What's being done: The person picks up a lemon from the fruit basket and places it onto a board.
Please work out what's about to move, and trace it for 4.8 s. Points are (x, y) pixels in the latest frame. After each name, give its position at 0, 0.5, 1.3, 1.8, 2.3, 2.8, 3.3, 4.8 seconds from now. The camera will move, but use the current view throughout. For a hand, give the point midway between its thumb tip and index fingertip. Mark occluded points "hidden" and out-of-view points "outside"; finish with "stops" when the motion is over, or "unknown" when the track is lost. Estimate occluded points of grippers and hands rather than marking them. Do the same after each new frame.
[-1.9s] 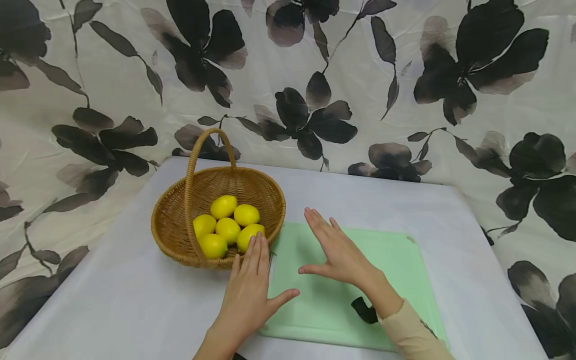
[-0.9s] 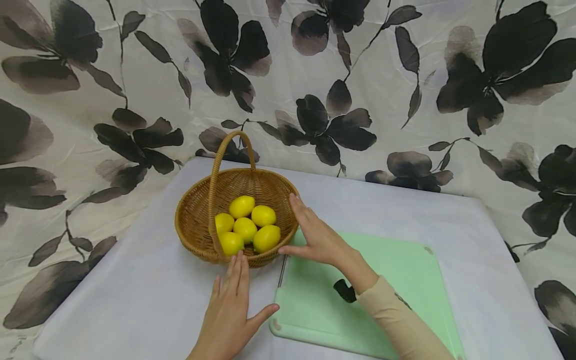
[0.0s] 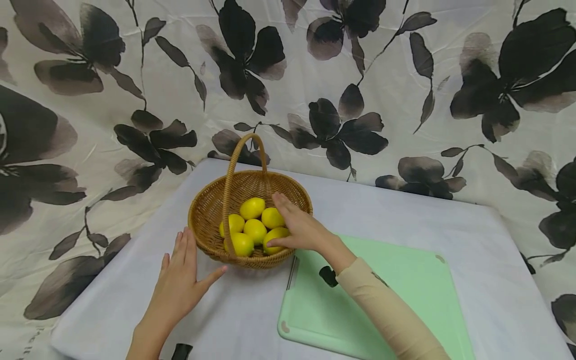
yellow lemon: (275, 240) (271, 240) (271, 245) (270, 242) (269, 225) (282, 215) (304, 209) (337, 241)
right hand: (263, 217) (256, 233) (264, 242) (264, 241) (259, 226) (273, 215) (294, 210) (326, 239)

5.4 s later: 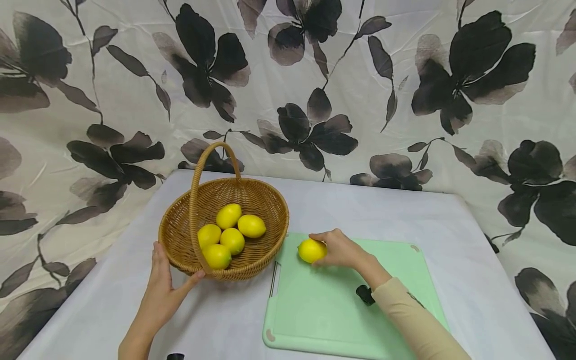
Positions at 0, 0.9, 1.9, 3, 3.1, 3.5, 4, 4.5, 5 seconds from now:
yellow lemon: (312, 251) (299, 262) stops
right hand: (302, 250) (292, 239) (275, 219) (243, 219) (240, 218) (233, 216) (213, 210) (195, 208) (190, 211)

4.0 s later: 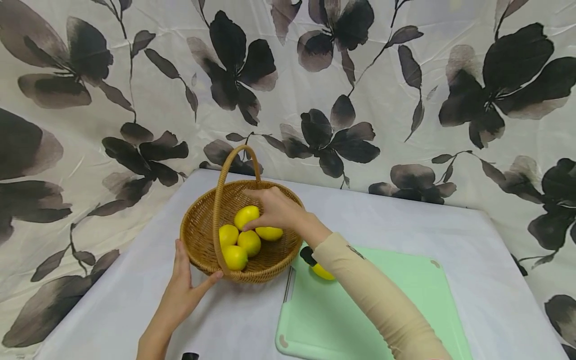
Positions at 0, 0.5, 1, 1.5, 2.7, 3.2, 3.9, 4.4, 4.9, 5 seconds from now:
yellow lemon: (228, 236) (228, 236) (228, 236) (225, 234) (216, 230) (218, 220) (244, 209) (274, 203) (306, 204) (313, 208)
right hand: (235, 210) (218, 207) (212, 210) (217, 232) (213, 234) (212, 226) (233, 210) (262, 204) (292, 205) (299, 209)

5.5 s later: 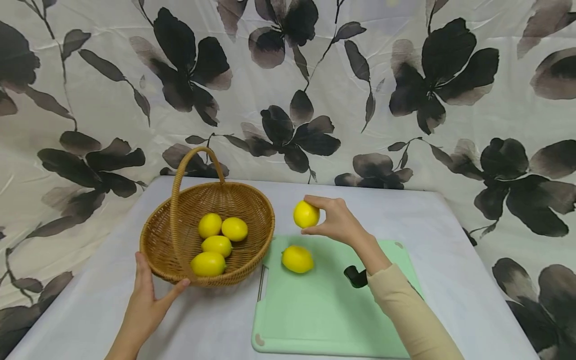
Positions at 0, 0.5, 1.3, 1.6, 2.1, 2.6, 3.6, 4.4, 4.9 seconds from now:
yellow lemon: (306, 214) (320, 226) (330, 259) (331, 259) (330, 259) stops
right hand: (294, 215) (309, 226) (318, 257) (317, 259) (315, 256) (302, 234) (275, 222) (248, 214) (239, 211)

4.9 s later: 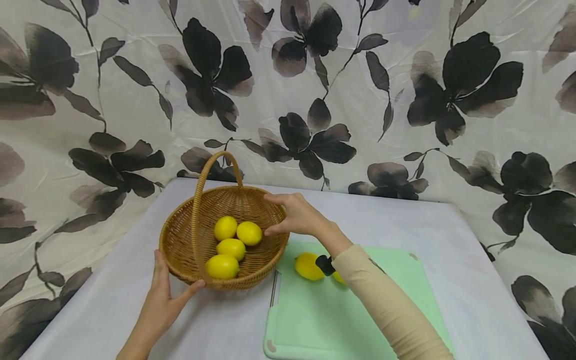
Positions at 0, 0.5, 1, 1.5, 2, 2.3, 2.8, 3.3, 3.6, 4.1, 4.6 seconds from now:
yellow lemon: (225, 228) (225, 228) (225, 228) (225, 228) (225, 228) (225, 228) (225, 228) (223, 229) (221, 228) (221, 210) (236, 202)
right hand: (257, 214) (241, 212) (230, 209) (219, 207) (210, 206) (204, 209) (211, 218) (216, 231) (213, 229) (212, 210) (226, 199)

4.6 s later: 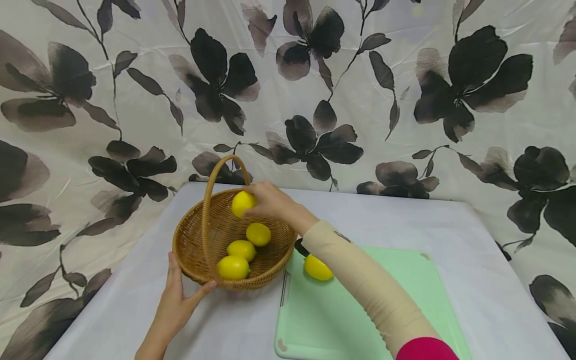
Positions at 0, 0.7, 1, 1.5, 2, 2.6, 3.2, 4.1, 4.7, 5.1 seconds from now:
yellow lemon: (244, 204) (280, 209) (289, 211) (316, 220) (348, 229) (372, 244) (387, 268) (397, 275) stops
right hand: (234, 201) (268, 208) (278, 208) (304, 217) (337, 226) (361, 239) (377, 262) (377, 265) (367, 258) (358, 248)

